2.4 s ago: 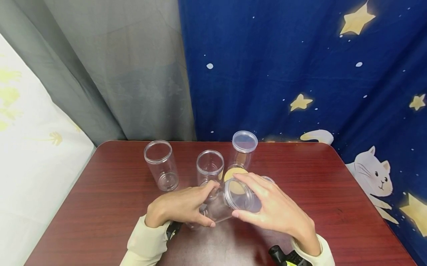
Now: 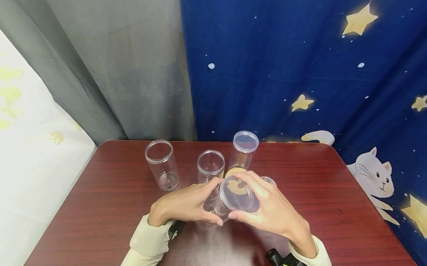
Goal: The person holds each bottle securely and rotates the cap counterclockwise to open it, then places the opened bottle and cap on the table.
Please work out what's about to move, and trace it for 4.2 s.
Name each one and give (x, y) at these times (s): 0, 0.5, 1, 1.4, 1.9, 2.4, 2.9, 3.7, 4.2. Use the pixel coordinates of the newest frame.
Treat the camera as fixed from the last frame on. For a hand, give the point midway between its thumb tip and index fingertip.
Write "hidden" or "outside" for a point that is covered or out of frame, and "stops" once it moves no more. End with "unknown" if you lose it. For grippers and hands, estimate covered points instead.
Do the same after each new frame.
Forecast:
clear plastic lid: (237, 194) (237, 197) (237, 197) (240, 194) (246, 187) (255, 178) (264, 171) (268, 168) (272, 165)
left hand: (223, 203) (222, 203) (221, 205) (219, 206) (218, 206) (219, 206) (219, 208) (217, 211) (213, 207)
right hand: (226, 196) (228, 199) (229, 199) (231, 195) (238, 187) (247, 178) (258, 170) (263, 167) (266, 162)

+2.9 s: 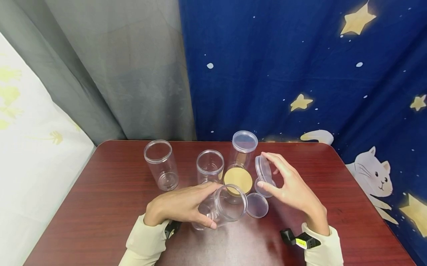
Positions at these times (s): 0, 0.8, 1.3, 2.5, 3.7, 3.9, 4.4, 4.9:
clear plastic jar: (218, 208) (218, 210) (216, 209) (208, 208) stops
clear plastic lid: (263, 171) (267, 167) (271, 164) (275, 163) (277, 165) stops
left hand: (218, 208) (216, 211) (212, 207) (203, 206) (201, 207) (201, 207) (201, 207) (198, 205)
right hand: (257, 170) (262, 167) (265, 162) (270, 162) (276, 164) stops

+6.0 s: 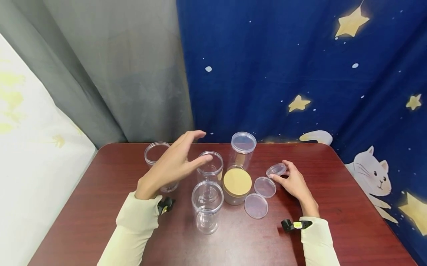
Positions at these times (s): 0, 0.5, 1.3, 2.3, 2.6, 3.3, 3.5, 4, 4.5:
clear plastic jar: (241, 156) (241, 156) (241, 156) (241, 156) (241, 155) (240, 155) (240, 155) (241, 153) (241, 144)
clear plastic lid: (244, 142) (244, 142) (244, 142) (244, 142) (244, 142) (244, 142) (244, 141) (244, 139) (245, 127)
left hand: (203, 146) (213, 138) (228, 138) (233, 145) (234, 148) (236, 149) (238, 147) (238, 146) (239, 135)

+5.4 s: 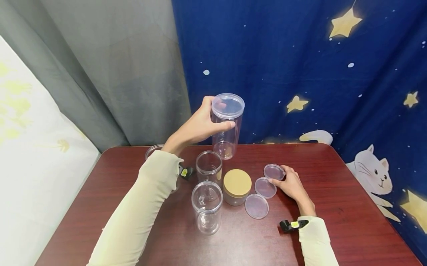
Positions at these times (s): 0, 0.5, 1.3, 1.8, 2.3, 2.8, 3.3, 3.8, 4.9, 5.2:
clear plastic lid: (274, 172) (274, 172) (273, 171) (272, 171) (271, 170) (266, 169) stops
clear plastic jar: (226, 128) (213, 115) (179, 142) (171, 164) (173, 172) (178, 171) (181, 170) (184, 169) (191, 172) (191, 173)
clear plastic lid: (228, 105) (217, 89) (187, 114) (177, 140) (183, 152) (190, 155) (194, 156) (199, 159) (207, 164) (208, 164)
left hand: (223, 113) (212, 97) (180, 122) (172, 149) (179, 161) (185, 163) (189, 164) (193, 165) (200, 170) (200, 169)
right hand: (273, 173) (273, 172) (273, 172) (271, 172) (271, 170) (259, 161) (243, 162) (222, 163) (201, 166) (202, 166)

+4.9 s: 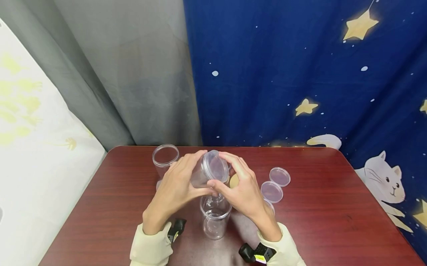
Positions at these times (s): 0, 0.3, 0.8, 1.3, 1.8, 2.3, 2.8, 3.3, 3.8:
left hand: (208, 173) (208, 172) (206, 172) (206, 172) (204, 175) (197, 179) (195, 179) (196, 178) (199, 180)

